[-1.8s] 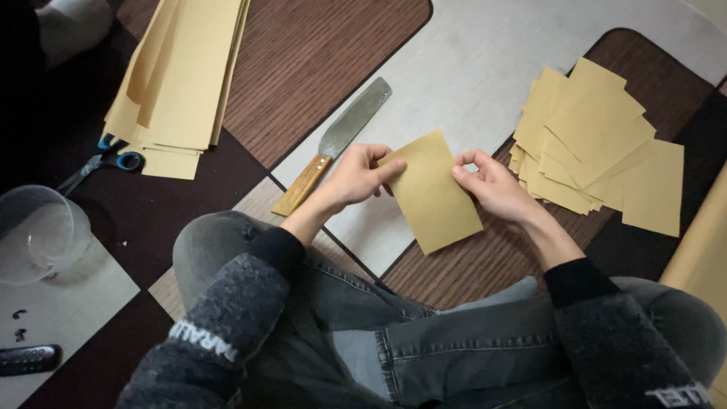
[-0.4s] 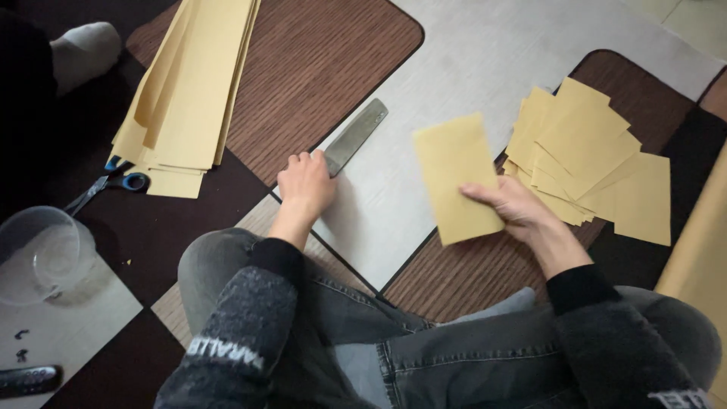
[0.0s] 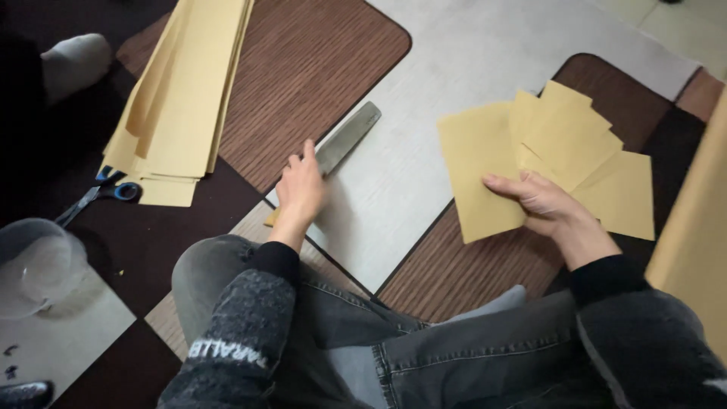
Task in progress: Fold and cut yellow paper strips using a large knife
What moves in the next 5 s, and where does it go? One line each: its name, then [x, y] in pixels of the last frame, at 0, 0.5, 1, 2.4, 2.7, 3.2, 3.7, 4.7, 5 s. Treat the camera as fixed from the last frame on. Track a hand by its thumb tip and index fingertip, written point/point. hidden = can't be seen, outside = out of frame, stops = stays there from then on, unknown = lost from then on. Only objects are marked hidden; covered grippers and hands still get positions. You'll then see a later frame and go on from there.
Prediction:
large knife with wooden handle: [324, 162] [365, 143] [368, 153] [388, 167] [384, 161] [365, 157] [387, 167] [377, 163] [363, 158]
small folded yellow paper: [483, 172] [517, 172] [524, 166] [455, 191] [462, 188] [479, 181] [460, 192] [472, 190] [478, 182]
left hand: [316, 182]/[307, 145] [359, 165]/[342, 148] [351, 181]/[343, 153] [373, 189]/[367, 164] [369, 186]/[364, 161] [351, 182]/[346, 154] [370, 190]/[368, 163] [361, 186]/[359, 161] [351, 182]/[347, 154]
right hand: [491, 181]/[486, 181] [527, 180]/[518, 181] [533, 170]/[525, 170] [460, 199]/[464, 202] [465, 196]/[470, 200] [481, 189]/[485, 192] [461, 202]/[466, 204] [472, 199]/[476, 201] [481, 192]/[483, 193]

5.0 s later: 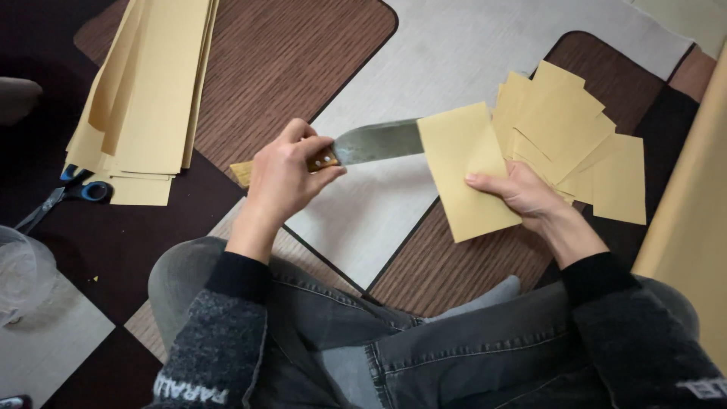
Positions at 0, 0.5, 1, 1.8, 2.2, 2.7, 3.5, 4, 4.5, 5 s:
large knife with wooden handle: [350, 149] [376, 158] [380, 159] [362, 151] [388, 165] [367, 153] [360, 151] [385, 164] [365, 157] [382, 162]
small folded yellow paper: [469, 172] [453, 185] [458, 182] [468, 177] [450, 193] [467, 179] [467, 183] [445, 202] [455, 197] [448, 206]
left hand: [338, 174]/[332, 145] [360, 183]/[357, 154] [363, 183]/[361, 157] [349, 176]/[345, 150] [372, 189]/[370, 162] [354, 179]/[348, 151] [347, 177]/[340, 148] [370, 190]/[368, 161] [349, 182]/[346, 154] [364, 187]/[362, 159]
right hand: [471, 182]/[474, 183] [454, 195]/[459, 196] [460, 192]/[465, 191] [473, 185]/[476, 186] [453, 202]/[456, 201] [469, 187]/[473, 190] [468, 193]/[474, 194] [448, 212]/[454, 212] [459, 207]/[466, 208] [451, 216]/[460, 218]

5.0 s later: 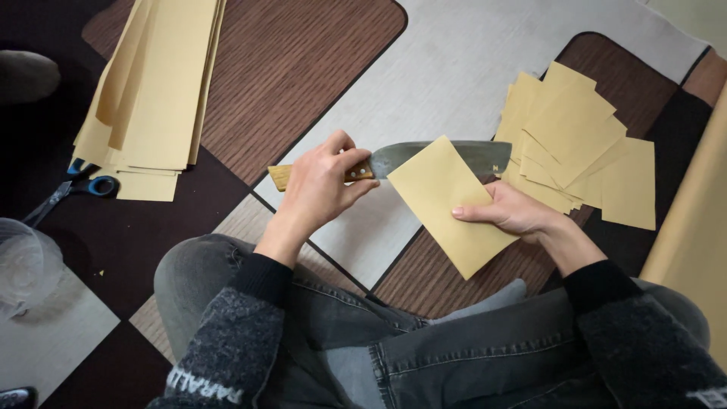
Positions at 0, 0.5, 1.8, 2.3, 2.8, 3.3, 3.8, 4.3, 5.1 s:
large knife with wooden handle: [389, 161] [372, 156] [298, 148] [294, 159] stops
small folded yellow paper: [453, 206] [456, 203] [466, 173] [463, 173] [456, 129] [593, 127] [596, 155] stops
left hand: [370, 186]/[368, 157] [353, 180]/[351, 152] [309, 166]/[289, 144] [423, 203]/[414, 207] [411, 177]/[403, 168] [399, 177]/[398, 167] [365, 142]/[362, 127] [210, 150]/[190, 136] [182, 163]/[187, 162]
right hand: [457, 217]/[465, 219] [460, 214]/[468, 215] [459, 181]/[462, 185] [453, 187]/[453, 189] [467, 175]/[467, 170] [573, 166]/[579, 170] [588, 151]/[630, 158] [490, 162]/[498, 137] [449, 193]/[441, 176]

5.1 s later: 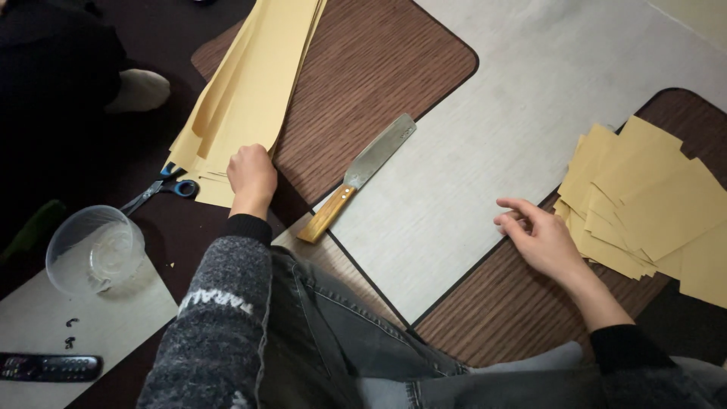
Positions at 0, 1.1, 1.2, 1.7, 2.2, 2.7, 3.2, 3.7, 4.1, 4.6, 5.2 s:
long yellow paper strip: [270, 70] [376, 104] [379, 110] [437, 148] [442, 163] [409, 169] [398, 184] [449, 211] [446, 211] [444, 207] [443, 205]
left hand: [257, 164]/[260, 164] [463, 204]/[455, 204] [472, 207]/[466, 206] [458, 191]/[461, 211] [388, 147]/[400, 147] [263, 101]/[249, 107] [445, 189]/[453, 153] [457, 249]/[462, 211] [454, 239]/[455, 209] stops
right hand: [504, 223]/[497, 205] [437, 246]/[449, 197] [464, 226]/[464, 197] [551, 208]/[562, 214] [595, 241]/[590, 245] [573, 226]/[571, 228] [527, 221]/[528, 219] [536, 233]/[535, 227] [544, 223]/[538, 228] [530, 230]/[535, 231] [532, 229]/[534, 232]

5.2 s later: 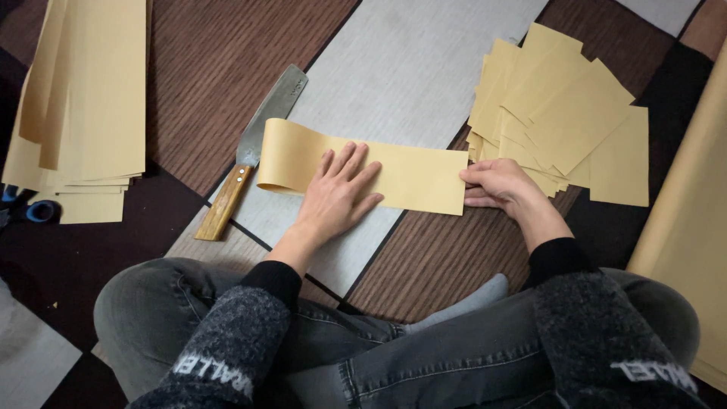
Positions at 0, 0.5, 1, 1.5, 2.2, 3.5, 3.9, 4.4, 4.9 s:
long yellow paper strip: [363, 169] [364, 170] [364, 169] [364, 169] [364, 169] [427, 170] stops
left hand: [383, 200]/[379, 165] [383, 200]/[380, 165] [384, 201]/[379, 165] [384, 199]/[379, 165] [383, 198]/[379, 164] [352, 177]/[350, 144] [342, 181]/[345, 148] [336, 186]/[337, 151] [338, 187]/[338, 155]
right hand: [463, 172]/[466, 174] [462, 173]/[466, 174] [463, 172]/[466, 174] [464, 173]/[466, 174] [463, 172]/[466, 173] [528, 169]/[526, 171] [529, 169]/[528, 171] [532, 169]/[530, 173] [539, 152]/[556, 120]

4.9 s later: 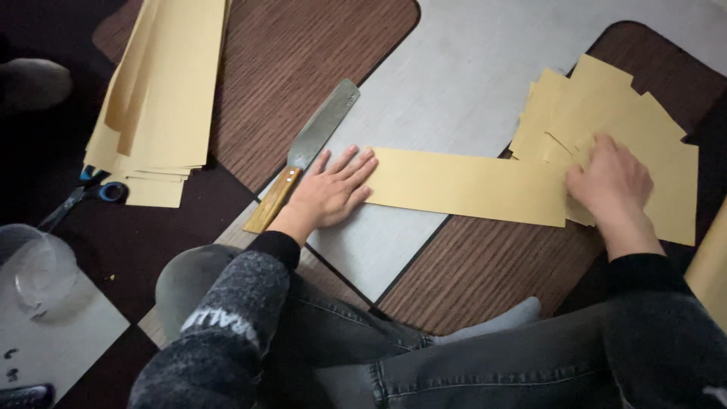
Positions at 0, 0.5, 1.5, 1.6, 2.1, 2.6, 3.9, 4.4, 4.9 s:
long yellow paper strip: [463, 185] [466, 188] [473, 188] [474, 187] [475, 185] [475, 177] [461, 204] [459, 219] [453, 209]
left hand: [371, 190]/[373, 158] [368, 190]/[377, 160] [374, 203]/[384, 173] [370, 209]/[385, 185] [372, 227]/[391, 205] [371, 224]/[384, 205] [375, 204]/[377, 198] [368, 212]/[386, 191] [370, 174]/[368, 161]
right hand: [580, 172]/[600, 141] [401, 181]/[388, 160] [396, 179]/[392, 161] [400, 180]/[394, 158] [403, 178]/[393, 157] [388, 190]/[374, 179] [442, 185]/[456, 149] [457, 200]/[466, 194] [459, 200]/[466, 199]

